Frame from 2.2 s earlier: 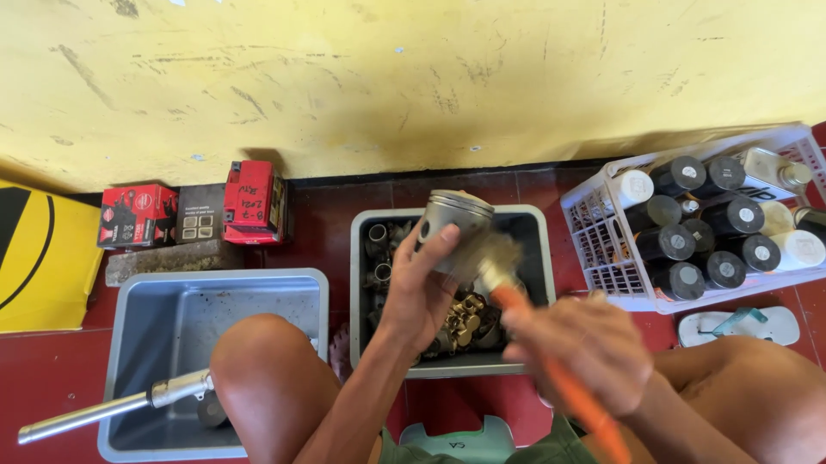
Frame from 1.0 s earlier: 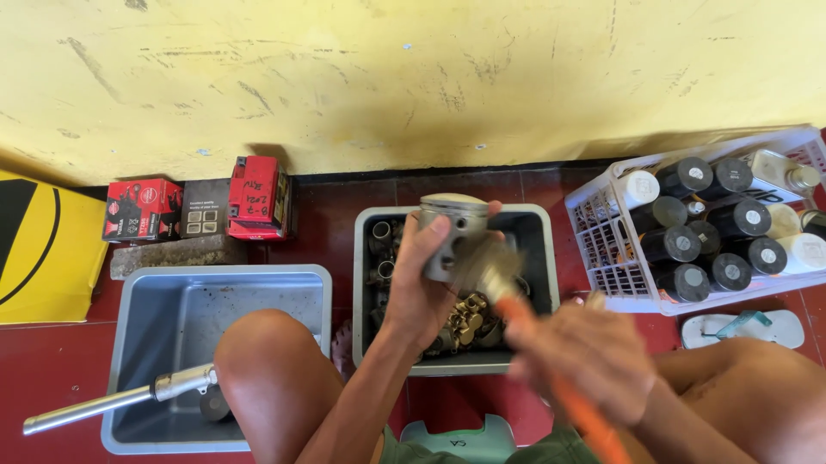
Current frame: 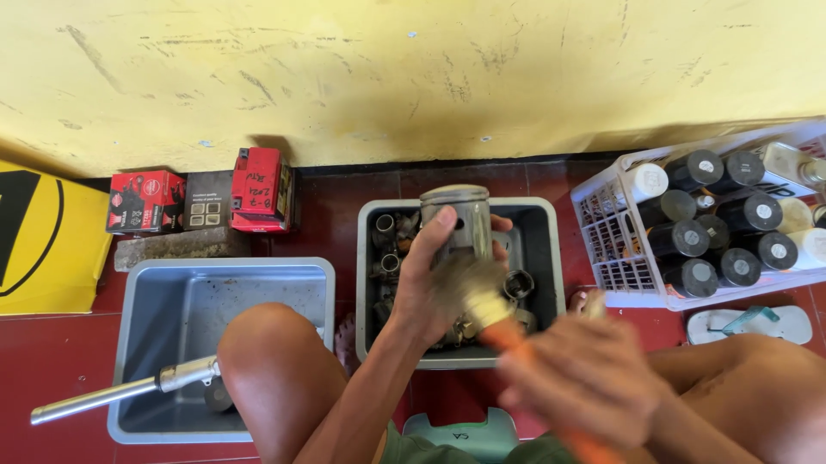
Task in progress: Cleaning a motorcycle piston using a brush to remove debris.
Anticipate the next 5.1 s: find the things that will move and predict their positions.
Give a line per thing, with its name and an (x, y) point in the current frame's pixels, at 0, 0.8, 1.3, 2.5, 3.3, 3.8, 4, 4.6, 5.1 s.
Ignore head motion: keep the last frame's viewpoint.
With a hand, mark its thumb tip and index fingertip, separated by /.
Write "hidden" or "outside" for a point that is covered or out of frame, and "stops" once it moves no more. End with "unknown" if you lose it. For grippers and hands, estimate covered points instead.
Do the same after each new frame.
gray metal piston: (458, 226) (477, 221) (449, 224) (444, 224) (430, 224) (441, 224) (446, 240) (457, 237) (458, 244)
orange-handled paintbrush: (516, 348) (546, 321) (516, 346) (555, 277) (508, 333) (543, 312) (518, 326) (571, 317) (567, 299)
left hand: (443, 217)/(484, 199) (455, 226)/(475, 182) (435, 209)/(464, 178) (398, 201)/(447, 175) (388, 197)/(424, 195) (393, 198)/(444, 178) (399, 197)/(469, 187) (438, 216)/(485, 197) (461, 232)/(483, 196)
right hand: (501, 388)/(506, 359) (530, 336)/(523, 325) (505, 349)/(504, 348) (541, 293)/(539, 287) (489, 360)/(491, 349) (531, 323)/(522, 317) (502, 355)/(505, 343) (562, 337)/(553, 332) (551, 312)/(548, 305)

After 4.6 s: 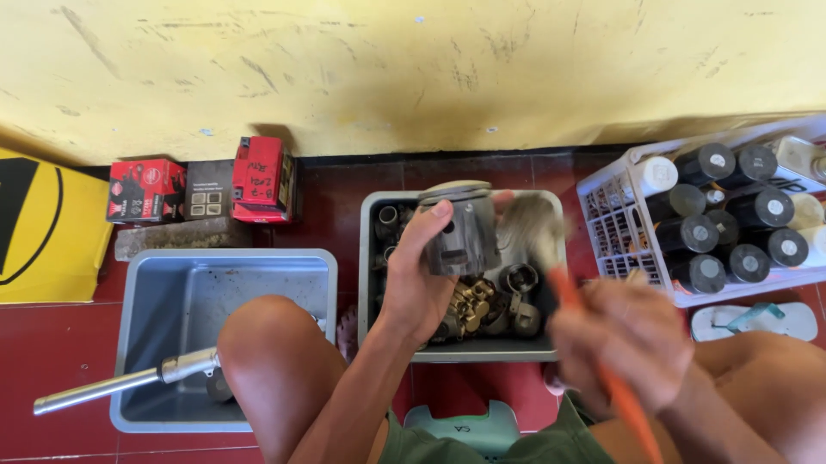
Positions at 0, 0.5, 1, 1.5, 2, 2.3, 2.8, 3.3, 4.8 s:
gray metal piston: (460, 228) (460, 236) (472, 242) (457, 235) (459, 220) (468, 230) (474, 218) (487, 242) (480, 249)
orange-handled paintbrush: (574, 309) (570, 291) (543, 303) (518, 337) (584, 311) (561, 324) (552, 352) (683, 273) (645, 272)
left hand: (441, 206)/(488, 188) (464, 223)/(486, 187) (468, 221)/(485, 214) (415, 190)/(496, 198) (410, 183)/(482, 187) (425, 217)/(468, 199) (462, 220)/(460, 170) (468, 236)/(465, 199) (476, 229)/(485, 221)
right hand: (565, 329)/(556, 324) (554, 304)/(551, 297) (535, 315)/(524, 312) (501, 373)/(506, 368) (580, 330)/(567, 308) (541, 328)/(534, 299) (546, 385)/(541, 349) (611, 270)/(660, 234) (575, 276)/(587, 247)

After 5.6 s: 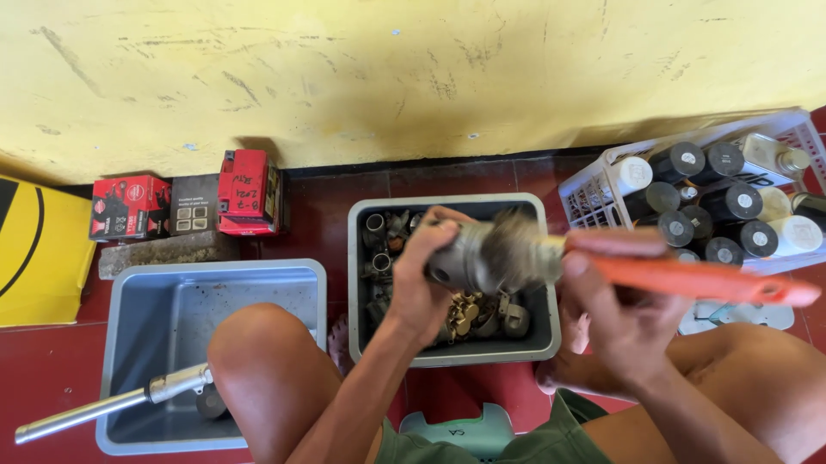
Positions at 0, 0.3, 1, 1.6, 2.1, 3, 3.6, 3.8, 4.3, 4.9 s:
gray metal piston: (462, 255) (463, 255) (442, 239) (441, 251) (439, 250) (449, 253) (477, 244) (451, 230) (452, 216) (463, 230)
orange-handled paintbrush: (639, 273) (646, 278) (622, 273) (626, 278) (614, 275) (587, 312) (614, 310) (556, 347) (561, 323) (615, 315)
left hand: (449, 231)/(471, 228) (446, 229)/(472, 230) (407, 213)/(436, 200) (406, 214)/(445, 217) (409, 216)/(454, 193) (443, 239)/(441, 220) (499, 251)/(477, 216) (438, 227)/(427, 196) (428, 213)/(448, 200) (423, 229)/(468, 212)
right hand: (574, 266)/(591, 242) (575, 268)/(596, 240) (553, 267)/(569, 249) (560, 272)/(568, 250) (545, 281)/(551, 260) (522, 277)/(534, 260) (544, 272)/(566, 251) (504, 304)/(516, 290) (511, 280)/(525, 266) (548, 267)/(576, 253)

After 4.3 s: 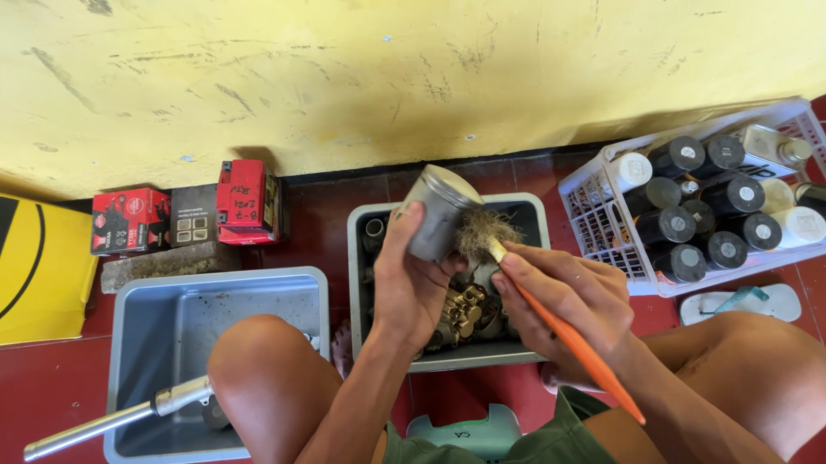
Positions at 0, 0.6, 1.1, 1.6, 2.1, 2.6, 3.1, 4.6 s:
gray metal piston: (438, 213) (448, 227) (446, 225) (448, 229) (451, 246) (446, 241) (425, 246) (431, 228)
orange-handled paintbrush: (549, 316) (602, 305) (608, 287) (609, 294) (606, 284) (601, 297) (582, 300) (606, 232)
left hand: (412, 211)/(433, 197) (407, 227)/(453, 208) (458, 231)/(464, 213) (435, 230)/(445, 199) (455, 246)/(431, 214) (426, 235)/(426, 194) (417, 242)/(421, 211) (389, 224)/(430, 205)
right hand: (498, 275)/(510, 260) (534, 259)/(560, 244) (534, 246)/(561, 229) (527, 256)/(559, 232) (539, 241)/(554, 225) (534, 260)/(539, 246) (512, 265)/(517, 257) (610, 222)/(602, 181)

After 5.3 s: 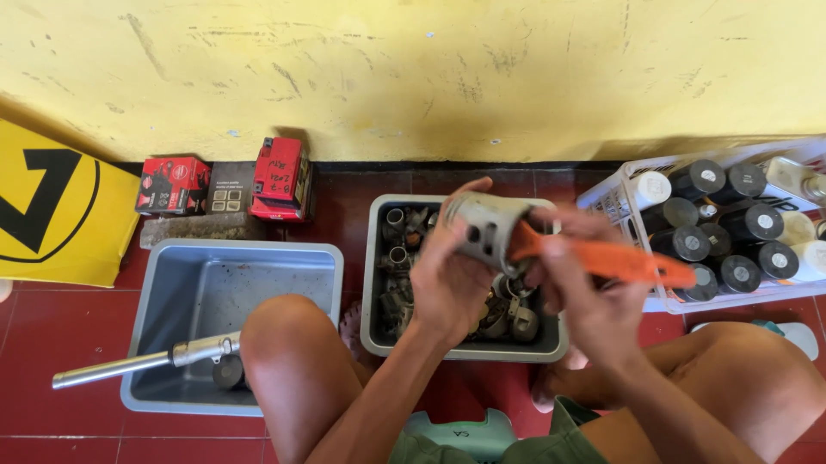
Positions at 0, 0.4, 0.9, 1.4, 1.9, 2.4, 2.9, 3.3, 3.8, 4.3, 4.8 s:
gray metal piston: (490, 232) (463, 209) (458, 241) (433, 211) (447, 212) (451, 236) (447, 202) (465, 205) (462, 245) (460, 207) (474, 229)
orange-handled paintbrush: (574, 254) (526, 258) (543, 247) (501, 252) (514, 249) (542, 241) (516, 234) (539, 235) (556, 243) (530, 235) (549, 245)
left hand: (459, 218)/(484, 179) (411, 189)/(433, 158) (442, 202)/(473, 192) (387, 186)/(410, 174) (406, 195)/(425, 178) (429, 190)/(458, 198) (400, 185)/(423, 173) (422, 180)/(437, 178) (448, 201)/(473, 208) (419, 179)/(442, 180) (439, 198)/(463, 195)
right hand: (554, 239)/(547, 224) (558, 276)/(556, 260) (592, 223)/(560, 238) (521, 261)/(506, 235) (553, 256)/(525, 234) (598, 215)/(554, 228) (538, 242)/(527, 215) (582, 226)/(545, 220) (617, 203)/(568, 224) (574, 229)/(540, 218) (592, 226)/(551, 233)

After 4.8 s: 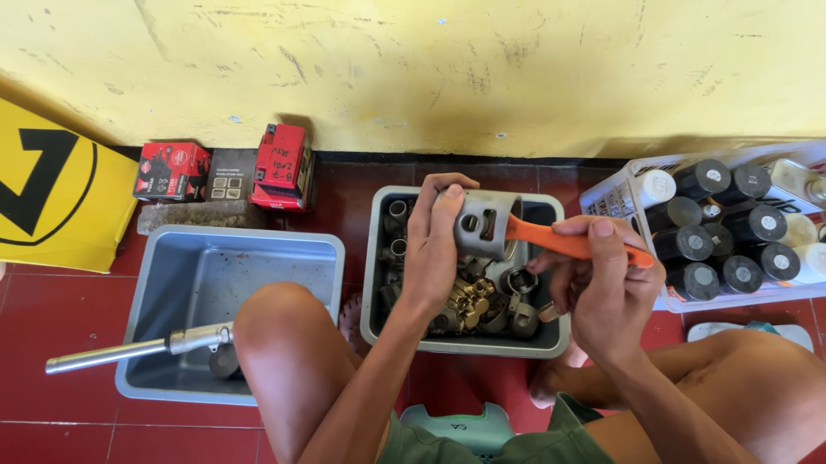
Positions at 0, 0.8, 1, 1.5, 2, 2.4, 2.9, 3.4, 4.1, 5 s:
gray metal piston: (485, 224) (466, 220) (449, 192) (473, 240) (462, 236) (448, 197) (468, 212) (457, 222) (462, 235) (445, 237)
orange-handled paintbrush: (561, 242) (539, 245) (530, 227) (550, 240) (532, 255) (560, 226) (562, 220) (543, 234) (542, 252) (538, 246)
left hand: (450, 192)/(475, 190) (431, 182)/(459, 184) (417, 181)/(442, 172) (448, 203)/(471, 211) (435, 188)/(464, 199) (418, 168)/(427, 164) (460, 193)/(454, 175) (421, 183)/(447, 183) (437, 195)/(457, 194) (416, 192)/(439, 196)
right hand: (608, 224)/(564, 230) (581, 235)/(544, 225) (567, 238)/(536, 223) (600, 221)/(558, 236) (572, 241)/(536, 249) (632, 220)/(578, 221) (624, 203)/(586, 216) (616, 207)/(575, 231) (595, 232)/(549, 245) (621, 206)/(573, 238)

